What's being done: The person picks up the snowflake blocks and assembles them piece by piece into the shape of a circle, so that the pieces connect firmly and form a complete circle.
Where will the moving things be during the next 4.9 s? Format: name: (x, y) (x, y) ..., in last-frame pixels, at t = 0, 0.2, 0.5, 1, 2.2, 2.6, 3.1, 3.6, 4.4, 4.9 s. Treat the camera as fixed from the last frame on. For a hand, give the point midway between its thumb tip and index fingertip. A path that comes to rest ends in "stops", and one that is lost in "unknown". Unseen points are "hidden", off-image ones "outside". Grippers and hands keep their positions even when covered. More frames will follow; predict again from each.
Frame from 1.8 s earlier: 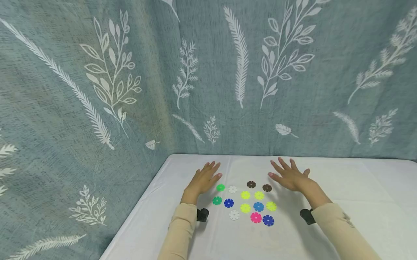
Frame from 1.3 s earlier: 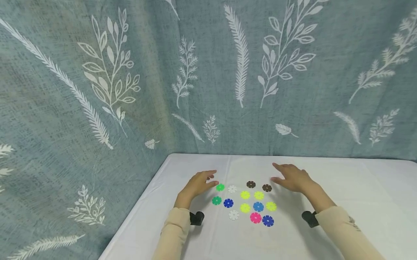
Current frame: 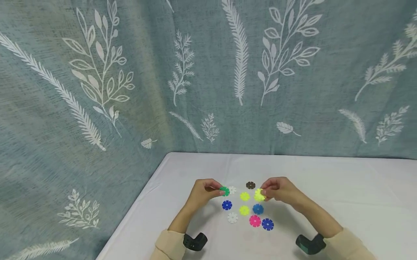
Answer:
dark green snowflake block: (225, 191) (235, 190) (238, 193) (242, 201) (233, 200) (237, 200) (236, 200) (236, 206) (235, 214) (235, 213)
yellow snowflake block: (260, 194) (250, 191) (247, 193) (251, 203) (239, 196) (243, 196) (243, 195) (242, 200) (241, 207) (240, 207)
dark blue snowflake block: (268, 225) (268, 225) (268, 225) (268, 225) (269, 221) (254, 198) (251, 196) (250, 197) (245, 197) (245, 197)
left hand: (215, 189) (224, 189) (227, 191) (234, 199) (232, 195) (236, 194) (236, 192) (236, 191) (234, 196) (233, 196)
right hand: (251, 191) (242, 186) (239, 187) (240, 195) (258, 217) (247, 197) (243, 195) (242, 193) (261, 186) (259, 186)

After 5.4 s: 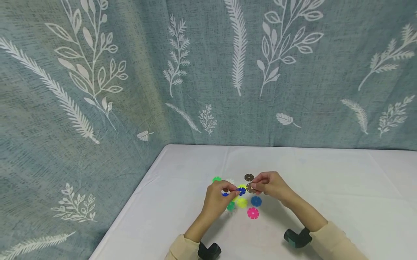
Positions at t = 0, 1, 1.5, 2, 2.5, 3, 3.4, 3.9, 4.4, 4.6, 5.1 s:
dark green snowflake block: (231, 206) (235, 220) (231, 223) (232, 221) (233, 221) (237, 220) (244, 223) (233, 225) stops
yellow snowflake block: (237, 200) (236, 209) (231, 211) (231, 210) (232, 211) (234, 209) (239, 213) (231, 215) stops
dark blue snowflake block: (241, 191) (242, 203) (237, 204) (236, 202) (237, 202) (238, 201) (241, 203) (235, 206) (232, 208) stops
brown snowflake block: (251, 188) (248, 197) (242, 198) (242, 196) (241, 196) (242, 194) (245, 195) (240, 198) (236, 201) stops
yellow snowflake block: (257, 189) (257, 189) (257, 189) (257, 189) (258, 190) (252, 192) (249, 190) (244, 193) (243, 195) stops
right hand: (242, 183) (238, 189) (244, 178) (247, 187) (248, 186) (243, 190) (240, 188) (237, 189) (245, 199) (247, 199) (242, 189)

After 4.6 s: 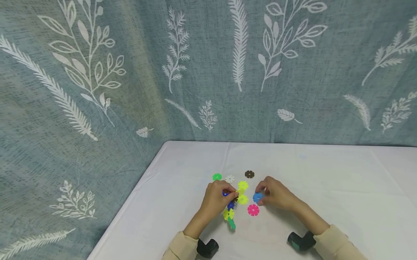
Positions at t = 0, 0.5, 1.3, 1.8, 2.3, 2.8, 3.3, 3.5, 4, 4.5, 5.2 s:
dark green snowflake block: (232, 225) (233, 225) (242, 236) (237, 237) (240, 227) (243, 229) (246, 231) (247, 230) (256, 231) (245, 239) (236, 236)
yellow snowflake block: (229, 214) (230, 215) (236, 225) (231, 227) (231, 221) (234, 223) (237, 224) (237, 224) (246, 227) (236, 234) (228, 231)
dark blue snowflake block: (231, 205) (233, 206) (237, 216) (231, 216) (229, 211) (232, 214) (235, 215) (235, 214) (241, 218) (231, 225) (224, 221)
brown snowflake block: (235, 199) (237, 201) (238, 208) (231, 207) (227, 203) (230, 204) (231, 205) (232, 205) (236, 209) (227, 215) (222, 213)
yellow snowflake block: (242, 193) (241, 194) (245, 200) (237, 202) (231, 196) (233, 197) (235, 198) (235, 198) (238, 200) (230, 207) (224, 205)
light blue snowflake block: (258, 197) (252, 191) (251, 197) (244, 197) (234, 188) (237, 189) (239, 189) (239, 189) (241, 192) (233, 202) (228, 199)
pink snowflake block: (253, 209) (253, 209) (253, 209) (253, 209) (253, 210) (252, 190) (248, 186) (248, 187) (248, 189) (240, 193) (232, 191)
left hand: (229, 192) (231, 193) (236, 197) (231, 189) (223, 184) (225, 185) (226, 185) (226, 186) (228, 189) (227, 190) (223, 190)
right hand: (247, 196) (242, 186) (239, 188) (236, 187) (242, 207) (244, 190) (239, 186) (239, 186) (238, 188) (231, 193) (234, 196)

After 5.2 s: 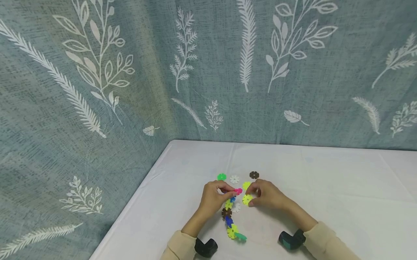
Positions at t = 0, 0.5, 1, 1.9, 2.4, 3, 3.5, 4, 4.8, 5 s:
dark green snowflake block: (240, 237) (242, 237) (242, 238) (241, 239) (239, 241) (256, 244) (251, 235) (255, 236) (258, 227) (260, 229)
yellow snowflake block: (232, 231) (234, 231) (234, 233) (234, 233) (231, 235) (246, 244) (241, 238) (245, 238) (250, 231) (252, 233)
dark blue snowflake block: (229, 222) (230, 223) (230, 224) (230, 224) (228, 226) (239, 237) (233, 234) (237, 233) (241, 228) (243, 230)
brown snowflake block: (227, 213) (228, 214) (229, 215) (229, 215) (228, 218) (231, 230) (224, 229) (229, 228) (232, 225) (235, 227)
yellow snowflake block: (229, 205) (230, 206) (231, 206) (232, 207) (231, 213) (230, 220) (222, 220) (226, 218) (228, 216) (231, 217)
light blue snowflake block: (233, 199) (233, 200) (235, 201) (235, 201) (238, 205) (230, 211) (219, 211) (223, 209) (224, 207) (227, 208)
pink snowflake block: (237, 191) (239, 192) (239, 193) (241, 193) (242, 198) (235, 204) (223, 203) (226, 202) (226, 199) (229, 200)
yellow snowflake block: (247, 200) (248, 190) (249, 189) (249, 189) (249, 196) (242, 199) (227, 195) (231, 194) stops
white snowflake block: (237, 207) (237, 207) (237, 207) (237, 207) hidden hidden (235, 208) (244, 194) (243, 187) (242, 189)
left hand: (228, 190) (228, 190) (229, 191) (230, 191) (234, 195) (229, 194) (215, 193) (219, 191) stops
right hand: (238, 197) (240, 186) (239, 184) (239, 185) (239, 189) (231, 188) (225, 204) (233, 193) (235, 187) (234, 187)

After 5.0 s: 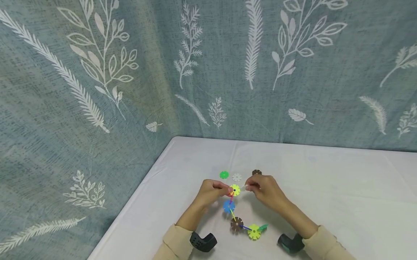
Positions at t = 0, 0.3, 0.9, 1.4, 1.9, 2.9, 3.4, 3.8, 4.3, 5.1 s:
yellow snowflake block: (254, 232) (256, 234) (252, 237) (248, 234) (249, 233) (255, 232) (248, 236) (260, 239) (263, 238) (263, 236)
dark blue snowflake block: (245, 228) (248, 231) (242, 232) (240, 230) (240, 229) (246, 229) (240, 231) (250, 234) (254, 237) (254, 236)
brown snowflake block: (237, 225) (239, 226) (234, 228) (231, 225) (232, 225) (238, 226) (231, 227) (241, 231) (244, 237) (244, 237)
yellow snowflake block: (233, 215) (235, 216) (230, 218) (228, 217) (228, 217) (233, 218) (228, 218) (237, 222) (237, 230) (237, 230)
light blue snowflake block: (229, 207) (231, 208) (228, 210) (226, 208) (226, 208) (229, 210) (229, 210) (232, 214) (231, 223) (231, 224)
pink snowflake block: (231, 198) (233, 200) (230, 203) (228, 200) (228, 201) (231, 201) (232, 204) (234, 207) (231, 213) (230, 213)
yellow snowflake block: (235, 190) (237, 192) (235, 198) (233, 195) (233, 195) (235, 194) (235, 195) (236, 200) (231, 204) (230, 204)
white snowflake block: (244, 188) (246, 188) (241, 189) (237, 187) (237, 188) (239, 188) (240, 189) (242, 193) (236, 197) (235, 198)
yellow snowflake block: (250, 184) (250, 184) (250, 184) (250, 184) (250, 186) (248, 185) (247, 186) (248, 188) (242, 192) (240, 191)
left hand: (223, 188) (225, 188) (231, 187) (228, 186) (227, 186) (229, 185) (230, 186) (233, 188) (230, 188) (227, 189)
right hand: (237, 185) (237, 186) (233, 188) (245, 178) (242, 184) (239, 179) (238, 180) (238, 182) (240, 177) (251, 175)

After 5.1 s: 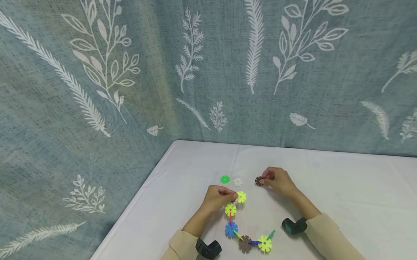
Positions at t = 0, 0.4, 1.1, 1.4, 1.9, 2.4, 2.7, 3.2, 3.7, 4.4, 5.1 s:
dark green snowflake block: (271, 235) (274, 234) (272, 232) (268, 229) (262, 224) (256, 219) (256, 220) (268, 226) (264, 226) (265, 221) (260, 215)
yellow snowflake block: (265, 243) (268, 243) (269, 239) (272, 236) (269, 231) (254, 230) (254, 230) (265, 236) (261, 237) (265, 232) (260, 225)
dark blue snowflake block: (255, 243) (258, 242) (260, 242) (262, 239) (261, 235) (247, 234) (246, 234) (256, 239) (252, 239) (259, 239) (255, 231)
brown snowflake block: (245, 244) (248, 244) (250, 244) (254, 243) (253, 241) (239, 241) (239, 240) (247, 243) (242, 244) (252, 245) (249, 239)
yellow snowflake block: (238, 236) (241, 236) (242, 237) (245, 237) (244, 237) (230, 237) (230, 236) (238, 238) (235, 238) (244, 243) (240, 238)
light blue snowflake block: (231, 230) (234, 229) (234, 231) (237, 232) (235, 235) (222, 236) (221, 235) (230, 235) (226, 234) (234, 241) (230, 238)
pink snowflake block: (231, 219) (233, 219) (232, 221) (235, 222) (231, 226) (217, 228) (217, 227) (227, 225) (224, 224) (229, 231) (224, 229)
yellow snowflake block: (230, 209) (232, 209) (231, 212) (233, 212) (227, 217) (214, 220) (213, 219) (224, 217) (226, 216) (224, 222) (219, 223)
white snowflake block: (235, 203) (236, 203) (234, 204) (236, 205) (225, 208) (215, 212) (215, 210) (227, 209) (226, 211) (226, 213) (219, 214)
yellow snowflake block: (241, 196) (242, 196) (240, 197) (240, 198) (232, 204) (219, 205) (219, 204) (231, 203) (233, 202) (227, 205) (219, 205)
brown snowflake block: (259, 181) (251, 194) (248, 194) (246, 194) (235, 195) (224, 196) (224, 195) (237, 195) (238, 196) (233, 200) (223, 198)
dark blue snowflake block: hidden hidden hidden hidden hidden (232, 196) (236, 195) (247, 192) (245, 195) (240, 195) (229, 192)
left hand: (228, 194) (227, 193) (227, 194) (228, 195) (227, 193) (214, 196) (215, 195) (227, 194) (229, 192) (225, 189) (217, 190)
right hand: (252, 179) (244, 192) (239, 193) (237, 192) (228, 192) (223, 193) (226, 194) (236, 187) (236, 189) (231, 190) (231, 180)

